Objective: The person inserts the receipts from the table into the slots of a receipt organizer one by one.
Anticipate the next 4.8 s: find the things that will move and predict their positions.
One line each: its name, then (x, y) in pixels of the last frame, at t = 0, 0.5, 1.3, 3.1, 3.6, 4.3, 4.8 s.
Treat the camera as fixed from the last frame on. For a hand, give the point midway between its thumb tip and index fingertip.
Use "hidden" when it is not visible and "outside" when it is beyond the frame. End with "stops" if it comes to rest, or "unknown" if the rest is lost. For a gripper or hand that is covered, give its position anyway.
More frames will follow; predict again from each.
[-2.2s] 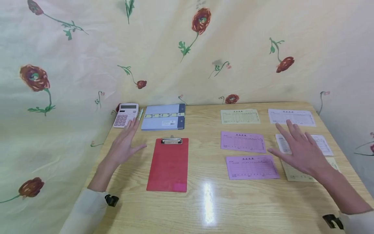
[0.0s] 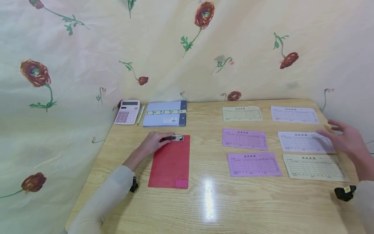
white paper receipt: (295, 115) (295, 115) (294, 115) (296, 114) (296, 106) (297, 93) (270, 93)
right hand: (332, 125) (327, 115) (323, 113) (323, 116) unknown

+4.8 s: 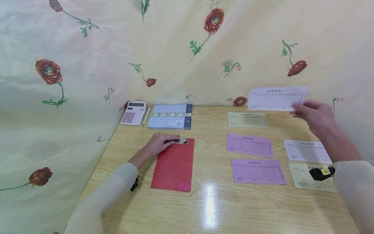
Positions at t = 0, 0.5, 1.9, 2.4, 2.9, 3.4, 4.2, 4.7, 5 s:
white paper receipt: (277, 99) (233, 120) (197, 157) (196, 157) (187, 158) (178, 157) (177, 156) (176, 152) (176, 151)
right hand: (299, 104) (256, 122) (216, 152) (218, 152) (209, 152) (200, 150) stops

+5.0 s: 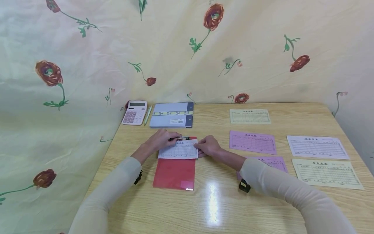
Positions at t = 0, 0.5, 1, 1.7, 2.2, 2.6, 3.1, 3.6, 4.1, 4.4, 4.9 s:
right hand: (201, 146) (201, 146) (201, 146) (200, 145) (200, 145) (201, 145) (207, 139) (219, 137) (238, 135) (254, 135) (285, 133)

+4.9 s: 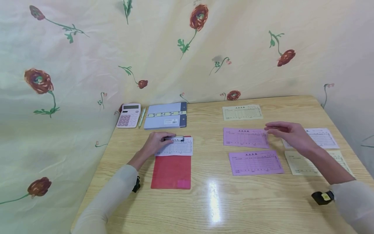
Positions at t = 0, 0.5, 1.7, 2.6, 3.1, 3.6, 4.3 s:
white paper receipt: (313, 138) (313, 138) (309, 138) (310, 136) (311, 134) (311, 133) (286, 124)
right hand: (275, 128) (315, 120) (335, 128) (339, 129) unknown

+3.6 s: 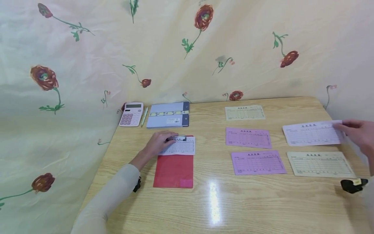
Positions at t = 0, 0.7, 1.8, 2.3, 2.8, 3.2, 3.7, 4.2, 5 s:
white paper receipt: (313, 133) (289, 124) (208, 145) (188, 151) (180, 154) (177, 153) (177, 152) (176, 152) (176, 148)
right hand: (345, 122) (311, 110) (228, 133) (208, 141) (200, 144) (197, 143) stops

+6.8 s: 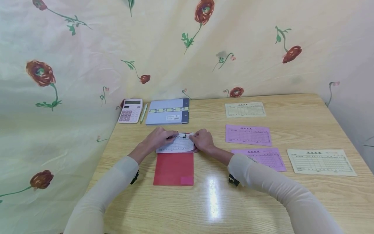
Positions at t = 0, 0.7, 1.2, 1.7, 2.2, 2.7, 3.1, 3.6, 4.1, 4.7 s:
right hand: (196, 139) (203, 135) (210, 129) (221, 123) (241, 123) (271, 127) (299, 126) (332, 134) (347, 141) (351, 149)

